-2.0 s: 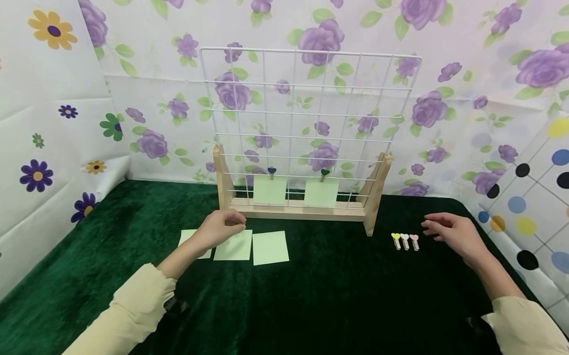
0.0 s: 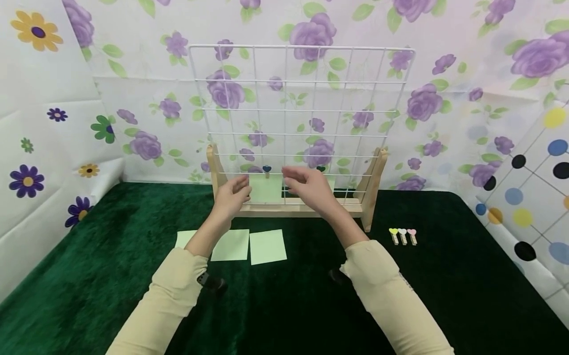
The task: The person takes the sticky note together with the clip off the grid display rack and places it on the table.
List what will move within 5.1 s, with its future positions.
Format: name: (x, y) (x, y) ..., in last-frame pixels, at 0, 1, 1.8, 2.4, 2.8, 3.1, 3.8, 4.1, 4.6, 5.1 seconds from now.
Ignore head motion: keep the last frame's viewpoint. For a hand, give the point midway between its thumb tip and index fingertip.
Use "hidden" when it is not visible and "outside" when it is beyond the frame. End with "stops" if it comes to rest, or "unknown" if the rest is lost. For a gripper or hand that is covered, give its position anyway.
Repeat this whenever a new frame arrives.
pale green sticky note: (265, 188) (265, 188) (265, 188) (266, 189) (266, 189) (266, 189) (267, 194) (267, 198) (276, 210) (279, 223)
blue heart clip: (267, 171) (267, 171) (265, 171) (265, 171) (267, 170) (266, 167) (269, 170) (277, 175) (299, 180) (318, 199)
left hand: (247, 180) (250, 179) (254, 181) (254, 182) (254, 182) (254, 182) (254, 187) (252, 189) (259, 198) (261, 209)
right hand: (281, 174) (264, 163) (261, 166) (262, 168) (262, 167) (262, 164) (265, 169) (272, 173) (293, 180) (312, 198)

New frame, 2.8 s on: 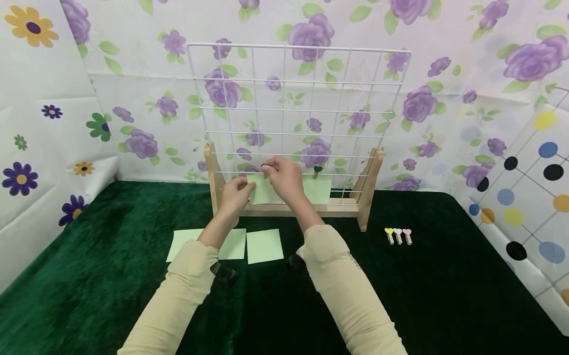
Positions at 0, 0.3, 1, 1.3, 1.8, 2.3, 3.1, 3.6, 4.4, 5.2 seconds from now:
pale green sticky note: (263, 188) (263, 189) (264, 193) (264, 198) (274, 210) (276, 222) (279, 226) (286, 236) (299, 239) (299, 246)
blue heart clip: (264, 170) (264, 167) (266, 170) (275, 175) (297, 180) (315, 199) (363, 209) (394, 216) (417, 229) (415, 235)
left hand: (252, 182) (252, 182) (251, 186) (250, 189) (256, 198) (258, 208) (261, 212) (269, 219) (282, 221) (282, 230)
right hand: (260, 166) (260, 164) (262, 168) (270, 172) (290, 179) (309, 198) (355, 205) (385, 211) (408, 224) (406, 229)

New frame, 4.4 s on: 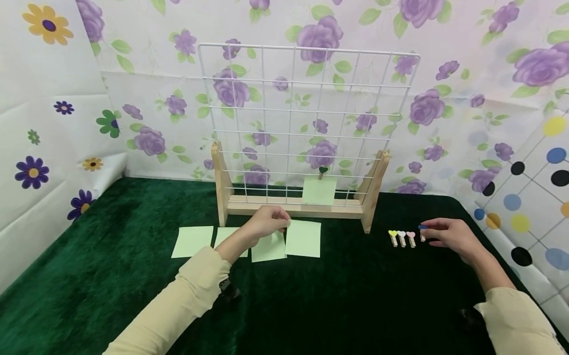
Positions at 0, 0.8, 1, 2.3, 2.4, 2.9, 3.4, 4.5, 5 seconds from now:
left hand: (286, 221) (287, 230) (287, 229) (286, 228) (285, 228) (281, 223) (286, 210) (300, 184) (302, 180)
right hand: (413, 226) (411, 232) (410, 232) (412, 227) (414, 224) (413, 209) (382, 203) (325, 172) (319, 167)

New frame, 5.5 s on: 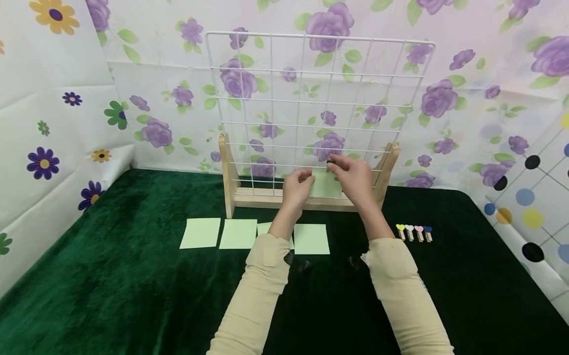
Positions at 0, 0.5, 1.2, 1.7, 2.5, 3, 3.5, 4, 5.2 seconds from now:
pale green sticky note: (326, 183) (327, 184) (328, 184) (327, 188) (332, 194) (329, 196) (326, 201) (325, 203) (336, 226)
dark green heart clip: (330, 164) (329, 164) (330, 164) (328, 163) (331, 163) (339, 171) (355, 177) (372, 190) (433, 219)
left hand: (310, 173) (310, 173) (312, 174) (313, 179) (314, 183) (311, 182) (306, 188) (305, 193) (321, 206)
right hand: (324, 160) (323, 162) (324, 164) (322, 161) (327, 161) (334, 169) (348, 173) (368, 188) (424, 210)

